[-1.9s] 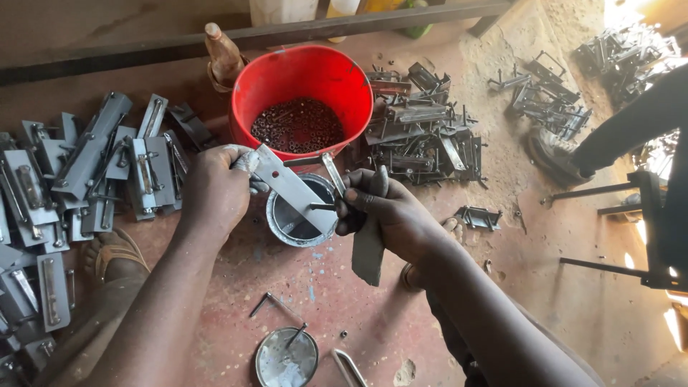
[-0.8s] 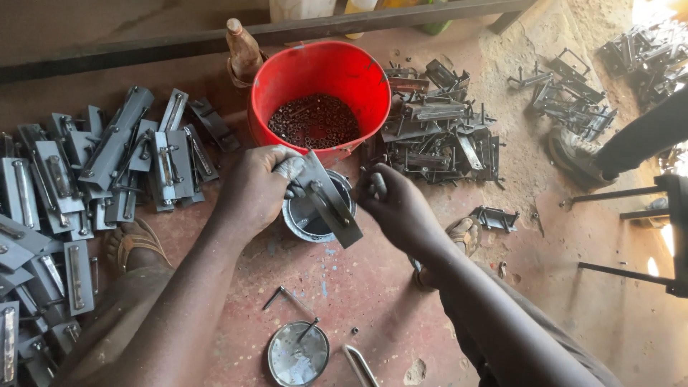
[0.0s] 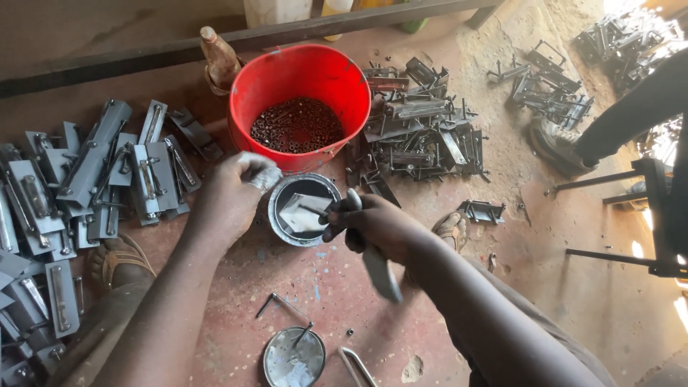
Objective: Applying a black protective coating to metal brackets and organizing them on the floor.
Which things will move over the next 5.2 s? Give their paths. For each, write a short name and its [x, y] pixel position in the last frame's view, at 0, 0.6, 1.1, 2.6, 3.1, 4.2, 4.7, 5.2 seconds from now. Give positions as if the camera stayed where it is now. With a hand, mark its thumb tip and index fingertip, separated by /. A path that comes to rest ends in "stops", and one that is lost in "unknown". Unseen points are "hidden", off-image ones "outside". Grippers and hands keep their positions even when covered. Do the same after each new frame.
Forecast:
paint-covered flat brush: [370, 249] [343, 259] [338, 262] [342, 168] [345, 164] [347, 163] [351, 169] [336, 163]
grey painted angle bracket: [306, 214] [316, 194] [310, 194] [276, 204] [271, 222] [231, 132] [219, 126] [220, 132]
metal strap with two bolts: hidden hidden hidden hidden hidden [258, 116] [248, 106] [252, 117]
left hand: [282, 171]/[277, 167] [330, 194]/[324, 227] [324, 198]/[324, 222] [253, 215]/[229, 224] [285, 200]/[259, 230] [283, 166]/[224, 118] [259, 176]/[188, 111] [270, 167]/[204, 113]
right hand: [326, 218]/[328, 218] [324, 215]/[320, 209] [310, 213]/[310, 213] [336, 175]/[337, 179] [340, 175]/[336, 160] [373, 137]/[376, 152] [373, 149]/[375, 155] [359, 144]/[360, 156]

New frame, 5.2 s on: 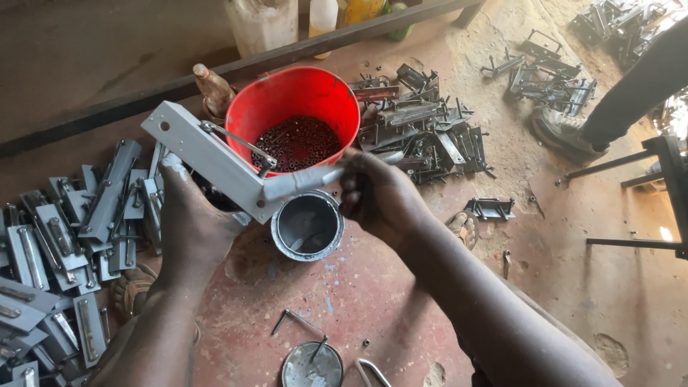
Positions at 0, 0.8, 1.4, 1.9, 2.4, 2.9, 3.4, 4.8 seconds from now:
paint-covered flat brush: [325, 176] [313, 247] [353, 338] [326, 264] [373, 191] [360, 202] [356, 206] [324, 195]
grey painted angle bracket: [210, 161] [219, 166] [231, 155] [246, 174] [268, 175] [289, 184] [295, 188] [297, 202]
metal strap with two bolts: [238, 144] hidden hidden hidden [282, 168] hidden hidden hidden
metal strap with two bolts: [304, 325] [304, 325] [304, 316] [311, 274] [329, 156] [315, 173] [311, 178] [298, 202]
left hand: [260, 188]/[193, 145] [233, 158]/[241, 186] [231, 163]/[245, 194] [265, 191]/[239, 181] [281, 222]/[241, 173] [289, 227]/[265, 175] [293, 232]/[271, 178] [291, 209]/[283, 187]
right hand: [345, 156]/[348, 167] [306, 246]/[321, 254] [317, 320]/[318, 321] [357, 270]/[355, 274] [338, 150]/[338, 156] [323, 178]/[320, 173] [320, 178]/[319, 178] [315, 215]/[313, 186]

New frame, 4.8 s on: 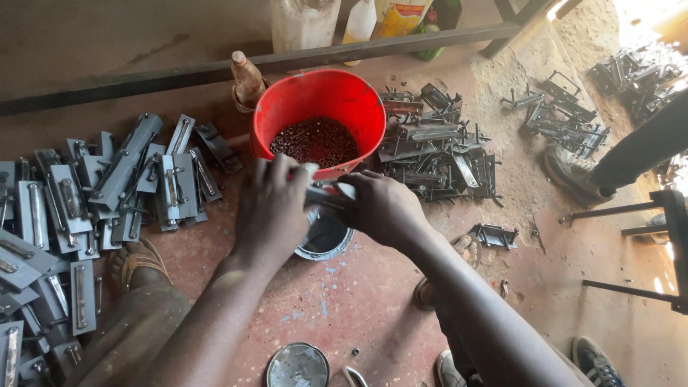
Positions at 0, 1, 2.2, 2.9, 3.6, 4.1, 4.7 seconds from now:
paint-covered flat brush: [348, 192] [339, 213] [375, 231] [394, 229] [426, 226] [407, 217] [382, 232]
grey painted angle bracket: [320, 196] [99, 267] hidden hidden hidden hidden hidden
metal strap with two bolts: [328, 193] [92, 257] hidden hidden hidden hidden hidden
bare steel angle bracket: [393, 212] [393, 212] [393, 212] [392, 210] [396, 185] [329, 183] [330, 185]
dark strap with two bolts: hidden hidden hidden hidden [400, 181] [343, 179] [342, 193]
left hand: [314, 201]/[309, 179] [96, 280]/[97, 293] [404, 258]/[394, 256] [393, 229]/[386, 227] [368, 195]/[354, 198] [338, 138]/[325, 158] [329, 159]/[319, 172]
right hand: [337, 211]/[338, 182] [326, 227]/[326, 210] [371, 239]/[379, 241] [398, 224]/[402, 221] [385, 190]/[392, 203] [345, 192]/[366, 188] [335, 197]/[345, 193]

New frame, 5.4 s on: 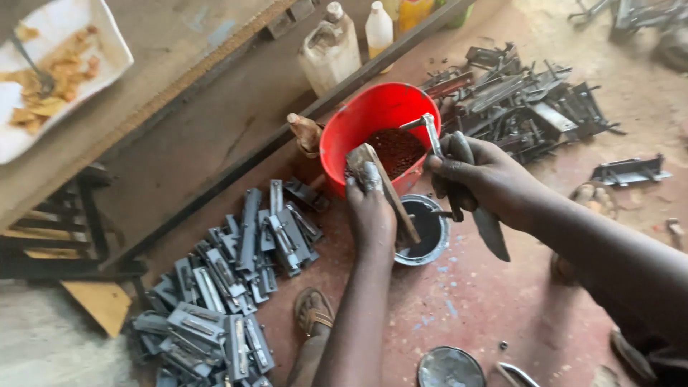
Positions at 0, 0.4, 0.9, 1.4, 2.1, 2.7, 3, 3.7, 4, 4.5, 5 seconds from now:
paint-covered flat brush: [477, 199] [468, 205] [445, 191] [457, 209] [461, 210] [474, 244] [464, 282] [465, 213] [466, 215] [471, 263] [470, 230]
bare steel angle bracket: [383, 193] [400, 161] [402, 161] [400, 164] [402, 164] [366, 179] [371, 185] [391, 192] [417, 187] [335, 196] [383, 202]
dark strap with two bolts: [441, 163] [430, 174] [417, 165] [428, 172] [445, 169] [453, 258] [451, 298] [380, 315] stops
dark strap with two long bolts: hidden [401, 175] [400, 172] [412, 165] [411, 160] [368, 171] [381, 168] [409, 183] [422, 193] [442, 255] [539, 345]
left hand: [369, 157]/[360, 164] [385, 168]/[393, 159] [399, 179]/[401, 178] [400, 171]/[403, 169] [403, 175]/[407, 174] [354, 174]/[360, 170] [365, 170]/[372, 167] [393, 190]/[392, 190] [401, 195]/[405, 192] [329, 194]/[330, 192] [382, 185]/[389, 184]
right hand: [429, 161]/[431, 168] [412, 194]/[414, 186] [409, 204]/[416, 179] [399, 186]/[410, 179] [409, 181]/[423, 178] [425, 248]/[425, 252] [419, 290]/[419, 294] [413, 182]/[421, 192] [410, 181]/[426, 181] [405, 244]/[411, 242] [404, 194]/[409, 195]

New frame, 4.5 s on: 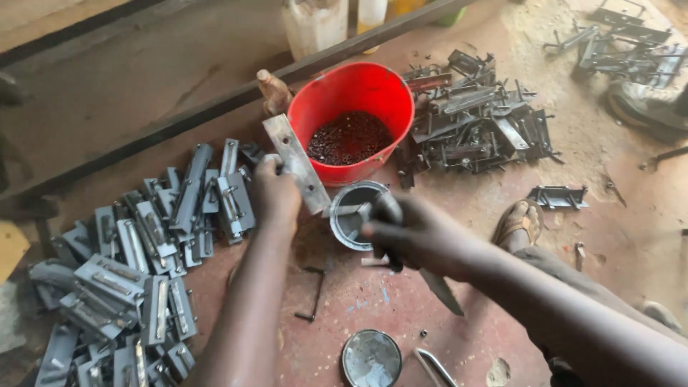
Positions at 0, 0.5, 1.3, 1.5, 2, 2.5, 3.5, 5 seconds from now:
paint-covered flat brush: [419, 258] [423, 225] [407, 191] [389, 186] [370, 202] [366, 205] [411, 175] [383, 150]
bare steel angle bracket: [297, 164] [353, 181] [362, 153] [311, 141] [289, 127] [285, 130] [321, 176] [326, 174]
dark strap with two long bolts: [389, 245] [459, 339] stops
left hand: [289, 164]/[290, 162] [346, 165]/[353, 166] [357, 168]/[354, 174] [315, 165]/[321, 164] [291, 150]/[298, 145] [286, 161]/[290, 152] [294, 182]/[296, 176] [308, 177]/[315, 169]
right hand: [359, 229]/[365, 228] [367, 178]/[371, 181] [398, 142]/[384, 158] [394, 151]/[386, 178] [369, 206]/[365, 199] [361, 214]/[357, 203] [444, 141]/[423, 158] [410, 120]/[403, 138]

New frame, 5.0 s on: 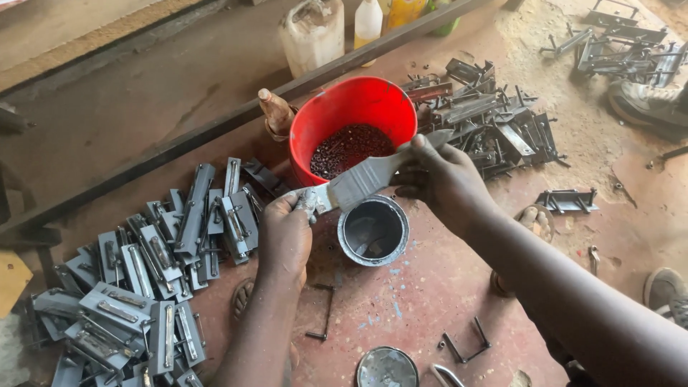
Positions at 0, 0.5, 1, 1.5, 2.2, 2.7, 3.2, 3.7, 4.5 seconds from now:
paint-covered flat brush: [389, 167] [427, 134] [397, 152] [426, 120] [383, 164] [376, 169] [424, 125] [400, 149] [419, 137]
bare steel angle bracket: [333, 193] [341, 180] [339, 187] [327, 179] [338, 173] [342, 176] [328, 170] [330, 175] [338, 187]
left hand: [314, 198]/[321, 189] [301, 190]/[307, 190] [311, 192]/[319, 189] [282, 187]/[285, 183] [297, 183]/[300, 187] [301, 191]/[303, 193] [286, 194]/[288, 198] [281, 195]/[288, 198] [301, 194]/[306, 191]
right hand: [415, 136]/[408, 153] [459, 103]/[448, 118] [421, 123]/[415, 139] [459, 106]/[448, 105] [407, 155]/[397, 146] [390, 160]/[385, 153] [431, 141]/[426, 138] [415, 144]/[408, 135] [431, 122]/[431, 120]

